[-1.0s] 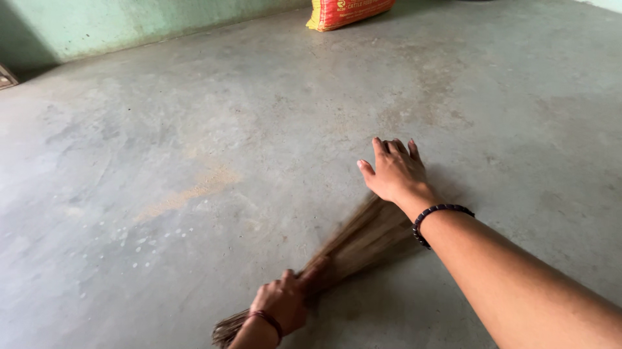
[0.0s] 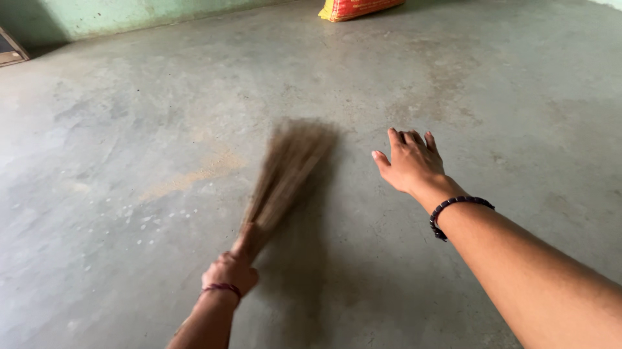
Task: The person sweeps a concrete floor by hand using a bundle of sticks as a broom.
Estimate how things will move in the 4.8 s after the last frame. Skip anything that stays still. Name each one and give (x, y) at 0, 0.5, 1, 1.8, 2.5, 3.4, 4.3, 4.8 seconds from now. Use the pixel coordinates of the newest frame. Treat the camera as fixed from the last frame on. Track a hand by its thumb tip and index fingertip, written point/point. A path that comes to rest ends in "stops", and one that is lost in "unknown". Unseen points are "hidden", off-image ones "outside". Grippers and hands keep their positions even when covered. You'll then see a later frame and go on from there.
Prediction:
stick bundle broom: (272, 204) (334, 214) (236, 195) (241, 198) (336, 213) (323, 198) (346, 209) (280, 191)
left hand: (248, 272)/(246, 227) (298, 250)/(309, 213) (249, 232)/(228, 189) (248, 246)/(231, 201) (311, 256)/(299, 243) (296, 243)/(288, 223) (317, 249)/(318, 221) (278, 227)/(269, 187)
right hand: (377, 154)/(394, 129) (374, 156)/(391, 130) (386, 157)/(403, 132) (411, 156)/(429, 132) (410, 159)/(428, 136) (407, 160)/(425, 137) (407, 162)/(424, 139) (415, 159)/(433, 136)

